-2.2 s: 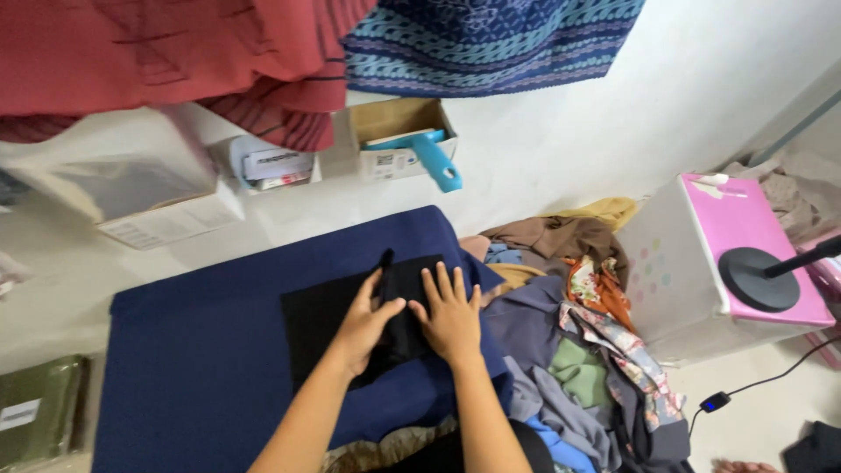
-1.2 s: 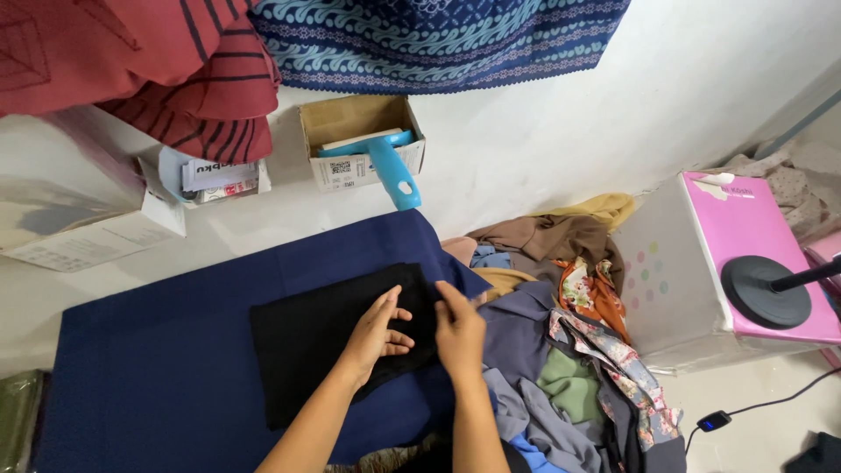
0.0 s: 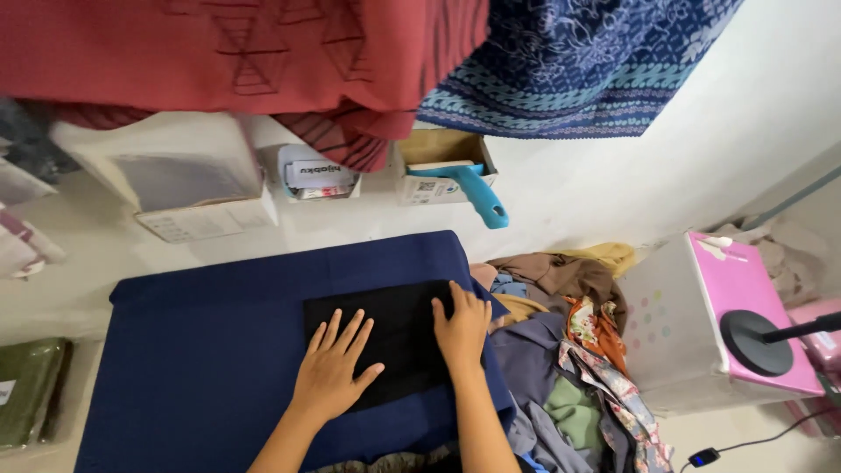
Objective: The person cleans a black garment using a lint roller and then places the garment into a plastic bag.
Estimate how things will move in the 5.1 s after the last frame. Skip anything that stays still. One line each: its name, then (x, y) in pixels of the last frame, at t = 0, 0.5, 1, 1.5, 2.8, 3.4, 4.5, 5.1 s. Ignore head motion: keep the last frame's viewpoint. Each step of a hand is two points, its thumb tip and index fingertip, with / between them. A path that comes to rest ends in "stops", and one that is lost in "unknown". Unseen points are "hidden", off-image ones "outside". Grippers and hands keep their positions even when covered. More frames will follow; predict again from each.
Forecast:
black garment: (388, 342) (383, 346) (381, 345) (382, 344) (342, 373) (221, 375) (263, 375) (250, 386)
left hand: (381, 365)/(366, 322) (378, 367)/(363, 324) (379, 371)/(362, 324) (368, 353)/(351, 316) (284, 370)/(301, 340) (160, 318)/(157, 313) (276, 403)/(243, 370) (348, 403)/(338, 358)
right hand: (436, 303)/(452, 283) (440, 287)/(447, 290) (364, 326)/(372, 295) (411, 329)/(430, 293) (371, 431)/(363, 430) (327, 290)/(324, 273) (309, 376)/(338, 332) (464, 195)/(467, 175)

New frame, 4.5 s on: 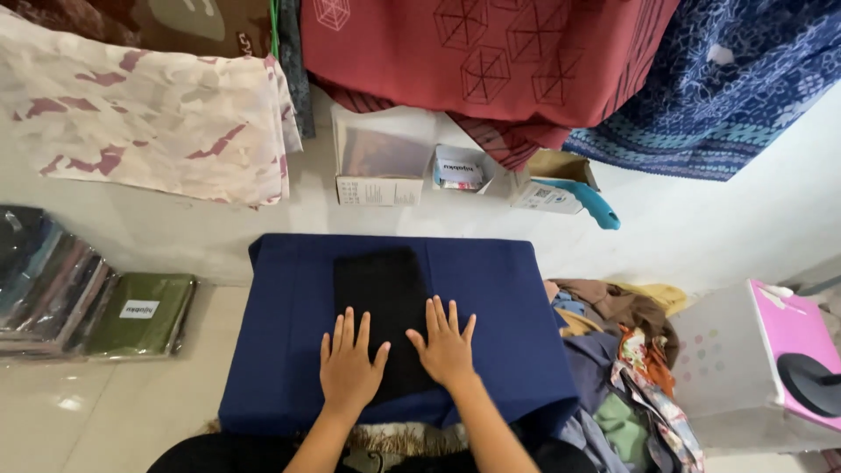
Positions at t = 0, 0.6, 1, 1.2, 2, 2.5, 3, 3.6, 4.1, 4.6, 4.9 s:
blue lint roller: (582, 194) (568, 190) (586, 238) (448, 364) (424, 289) (453, 363) (371, 276) (397, 369) (451, 379) (560, 236) (562, 168)
left hand: (386, 346)/(362, 315) (443, 357)/(435, 322) (416, 367)/(414, 342) (386, 379)/(378, 352) (383, 383)/(376, 354) (383, 380)/(371, 355) (383, 381)/(370, 369) (340, 355)/(350, 332) (371, 361)/(366, 339) (368, 366)/(357, 339) (366, 366)/(356, 341)
right hand: (410, 333)/(433, 302) (571, 199)/(573, 186) (578, 294)/(589, 258) (462, 400)/(462, 365) (429, 309)/(431, 287) (467, 395)/(465, 362) (376, 295)/(378, 275) (415, 403)/(406, 368) (466, 419)/(465, 383) (583, 287)/(578, 254) (584, 186)/(584, 164)

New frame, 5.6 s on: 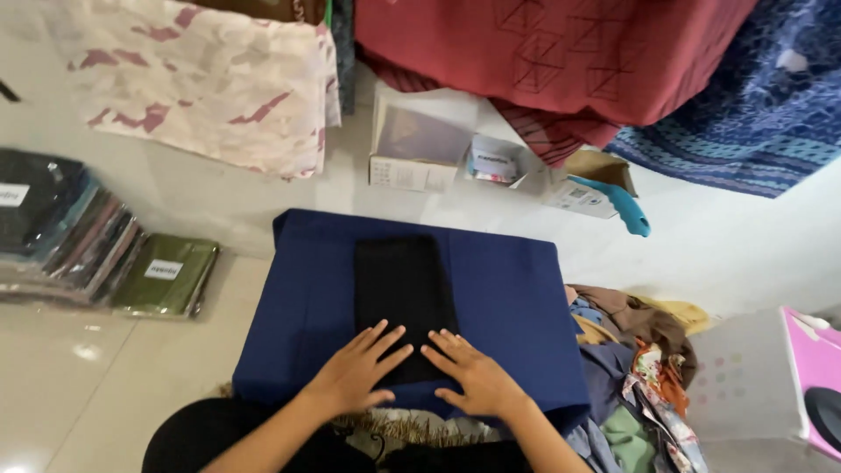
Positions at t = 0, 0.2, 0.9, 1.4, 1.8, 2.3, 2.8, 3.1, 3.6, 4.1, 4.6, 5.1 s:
black garment: (403, 306) (405, 310) (392, 271) (389, 264) (389, 268) (423, 292) (426, 333) (428, 319) (418, 318) (414, 311) (418, 332) (491, 343)
left hand: (390, 397)/(408, 345) (386, 395)/(403, 352) (365, 245)/(363, 251) (360, 231)/(348, 238) (373, 240)/(348, 245) (408, 315)/(390, 290) (376, 374)/(393, 352) (398, 327)/(385, 323) (389, 315)/(375, 300) (402, 312)/(391, 307) (404, 297)/(404, 286) (452, 264)/(456, 241)
right hand: (439, 390)/(425, 346) (439, 390)/(430, 349) (435, 259)/(431, 258) (429, 243)/(432, 246) (415, 243)/(430, 244) (478, 314)/(458, 290) (470, 361)/(465, 350) (469, 309)/(469, 315) (458, 299)/(464, 305) (412, 313)/(424, 271) (430, 338)/(423, 309) (501, 336)/(493, 316)

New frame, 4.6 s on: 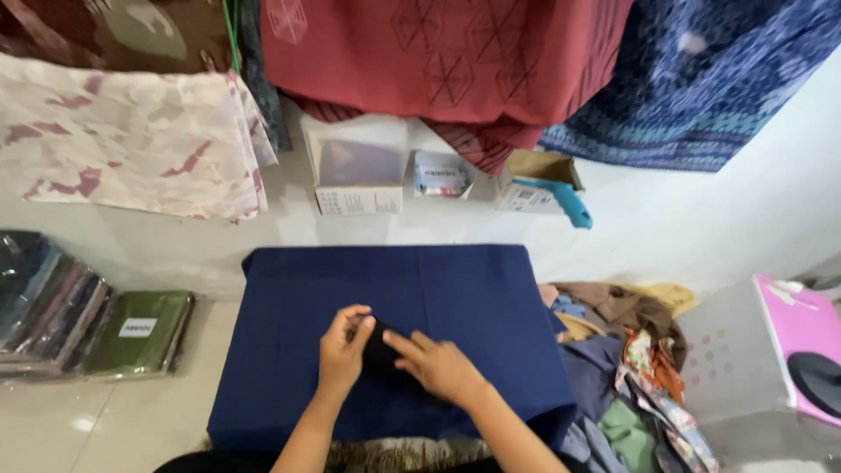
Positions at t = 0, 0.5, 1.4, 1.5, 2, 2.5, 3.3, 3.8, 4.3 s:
black garment: (388, 357) (463, 360) (488, 350) (487, 350) (490, 357) (509, 386) (525, 378) (479, 315) (465, 314)
clear plastic bag: hidden hidden (356, 135) (372, 132) (378, 327) (374, 370) (369, 366) (362, 349) (339, 330)
left hand: (370, 324)/(369, 312) (407, 286)/(411, 262) (324, 99)/(312, 99) (331, 137)/(313, 129) (395, 385)/(389, 382) (403, 406)/(397, 379) (398, 351)/(397, 340) (355, 378)/(351, 363) (363, 347)/(362, 344)
right hand: (400, 362)/(389, 334) (470, 351)/(461, 332) (498, 342)/(494, 323) (496, 340)/(492, 324) (494, 348)/(484, 332) (507, 375)/(488, 361) (525, 366)/(505, 356) (469, 309)/(452, 307) (465, 306)/(444, 307)

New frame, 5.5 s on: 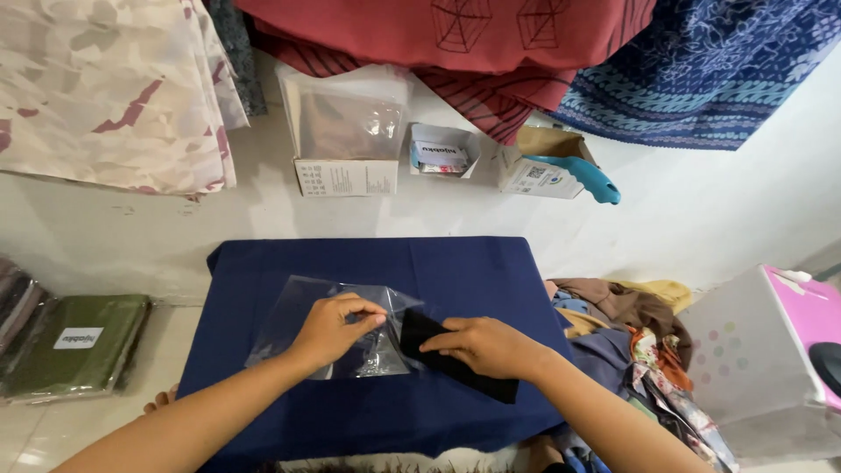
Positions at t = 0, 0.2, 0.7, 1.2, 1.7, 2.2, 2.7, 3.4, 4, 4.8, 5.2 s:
black garment: (457, 359) (449, 361) (436, 358) (432, 359) (435, 342) (419, 345) (410, 345) (404, 349) (410, 349) (410, 347) (419, 349)
clear plastic bag: (336, 328) (335, 330) (335, 328) (342, 314) (366, 325) (352, 337) (349, 344) (342, 336) (339, 335) (340, 330) (347, 336)
left hand: (382, 322)/(383, 318) (382, 325)/(385, 320) (382, 326)/(387, 324) (378, 326)/(385, 310) (354, 352)/(346, 307) (375, 386)/(396, 331) (365, 372)/(387, 327) (377, 370)/(385, 320) (384, 361)/(388, 315) (390, 364)/(394, 319) (396, 366)/(400, 321)
right hand: (442, 348)/(424, 348) (434, 344)/(413, 346) (425, 340)/(406, 339) (425, 338)/(409, 313) (446, 343)/(425, 308) (430, 353)/(410, 306) (437, 349)/(409, 306) (419, 374)/(410, 309) (425, 368)/(404, 346) (414, 398)/(387, 372) (467, 402)/(438, 365)

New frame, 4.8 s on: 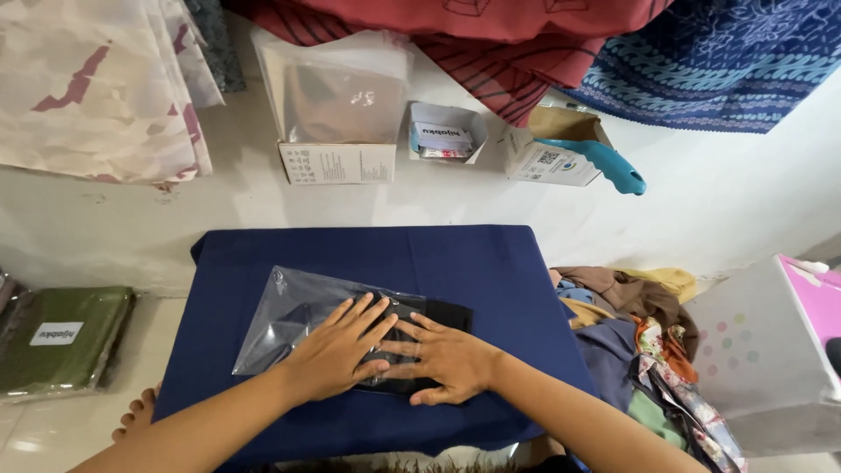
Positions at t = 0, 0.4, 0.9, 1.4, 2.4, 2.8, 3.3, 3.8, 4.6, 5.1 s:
black garment: (407, 344) (418, 347) (391, 347) (334, 336) (344, 341) (349, 342) (356, 340) (356, 340) (356, 340) (347, 346)
clear plastic bag: (332, 328) (339, 334) (339, 338) (336, 340) (359, 341) (362, 342) (373, 337) (377, 338) (377, 338) (371, 344)
left hand: (387, 364)/(390, 316) (393, 365)/(397, 317) (389, 372)/(393, 322) (390, 376)/(395, 326) (330, 335)/(327, 297) (338, 343)/(335, 299) (355, 341)/(339, 299) (357, 340)/(342, 299) (357, 340)/(341, 300) (303, 306)/(305, 294)
right hand: (413, 401)/(383, 372) (470, 405)/(438, 364) (431, 386)/(405, 359) (395, 382)/(374, 351) (401, 386)/(377, 360) (395, 390)/(373, 362) (419, 302)/(424, 311) (364, 356)/(382, 301) (364, 351)/(385, 300) (435, 295)/(436, 280)

